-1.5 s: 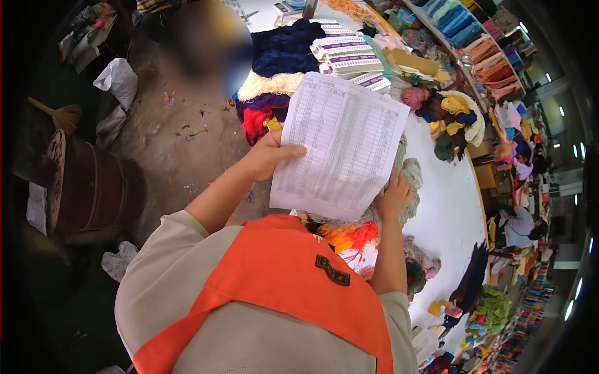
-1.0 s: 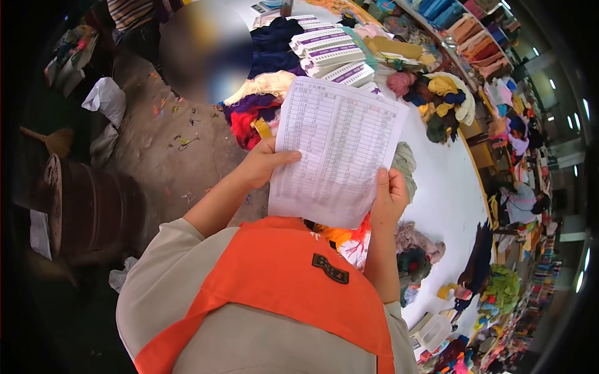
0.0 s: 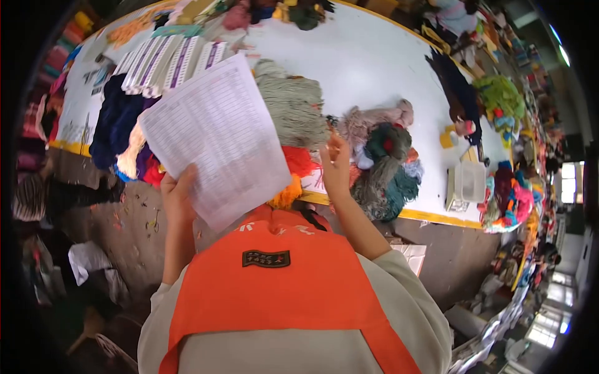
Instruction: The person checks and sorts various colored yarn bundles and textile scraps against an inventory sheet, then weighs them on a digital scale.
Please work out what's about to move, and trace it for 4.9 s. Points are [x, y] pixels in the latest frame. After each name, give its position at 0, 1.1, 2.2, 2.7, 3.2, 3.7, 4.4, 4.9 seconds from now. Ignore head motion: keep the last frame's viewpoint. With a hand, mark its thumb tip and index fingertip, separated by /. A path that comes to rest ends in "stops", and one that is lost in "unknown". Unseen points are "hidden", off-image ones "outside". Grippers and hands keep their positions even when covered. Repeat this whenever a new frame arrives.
printed inventory sheet: [215, 140] [138, 161] [178, 136] [199, 136] [245, 130] [290, 126] [143, 158] [131, 165]
dark gray yarn bundle: [380, 175] [299, 128] [228, 158] stops
dark green yarn bundle: [399, 185] [399, 185] [399, 185] [399, 185] [399, 185] [385, 148] [290, 49] [130, 165]
left hand: [189, 169]/[191, 160] [127, 193]/[126, 185] [142, 180]/[143, 165] [164, 175]/[165, 161] [215, 156]/[214, 142] [260, 147]/[260, 139] [129, 191]/[130, 183] [125, 198]/[124, 185]
right hand: [323, 149]/[333, 140] [313, 127]/[338, 91] [229, 111]/[231, 91] [235, 115]/[238, 90] [308, 163]/[313, 139] [379, 164]/[389, 154] [337, 79]/[353, 61] [217, 108]/[203, 82]

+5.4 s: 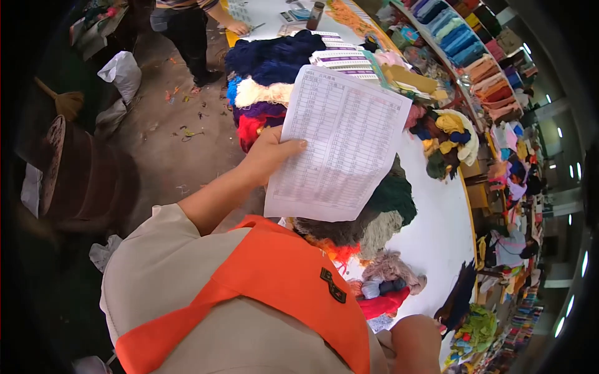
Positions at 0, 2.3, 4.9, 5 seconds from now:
printed inventory sheet: [337, 143] hidden [401, 165] [402, 166]

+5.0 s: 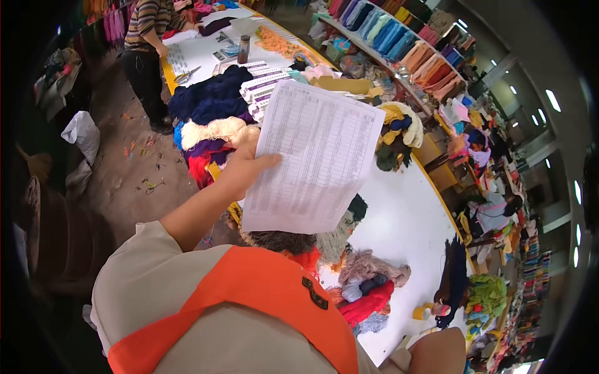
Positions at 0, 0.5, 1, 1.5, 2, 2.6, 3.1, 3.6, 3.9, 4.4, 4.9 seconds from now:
printed inventory sheet: [311, 158] [315, 162] [314, 166] [312, 164] [222, 107] [280, 143] [294, 152] [296, 156] [301, 159] [322, 169] [339, 172]

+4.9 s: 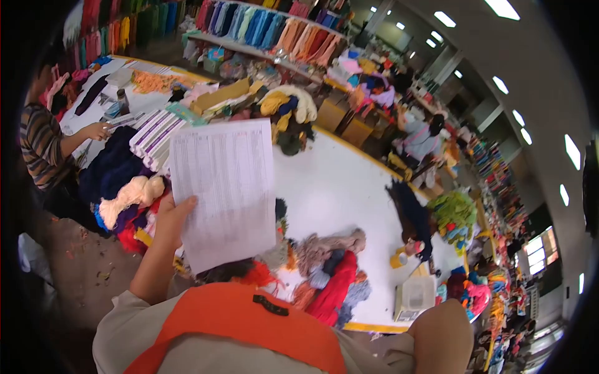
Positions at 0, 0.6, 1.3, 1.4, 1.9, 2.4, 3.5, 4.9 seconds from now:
printed inventory sheet: [225, 192] [162, 178] [190, 183] [194, 182] [229, 192] [245, 199] [242, 202] [151, 233]
left hand: [192, 197]/[193, 187] [139, 191]/[139, 185] [166, 196]/[169, 188] [168, 196]/[171, 187] [203, 199]/[205, 192] [225, 204]/[226, 198] [223, 202]/[216, 196] [133, 260]/[130, 251]
right hand: [481, 349]/[487, 362] [450, 307]/[467, 313] [443, 260]/[462, 266] [442, 261]/[461, 267] [439, 292]/[455, 297] [414, 281]/[418, 268] [326, 296]/[333, 279] [315, 274]/[316, 264]

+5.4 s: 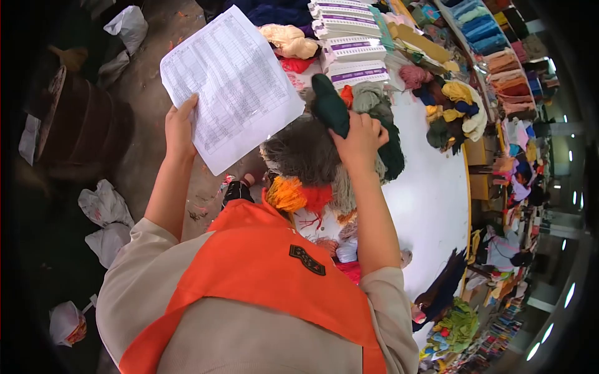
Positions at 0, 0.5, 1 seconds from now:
printed inventory sheet: [231, 89] [253, 60] [315, 30]
dark green yarn bundle: [358, 126] [435, 167] [379, 167]
left hand: [193, 94]/[198, 93] [217, 55]/[224, 55] [280, 23]/[290, 25]
right hand: [339, 131]/[355, 112] [411, 166]/[426, 164] [348, 120]/[360, 117]

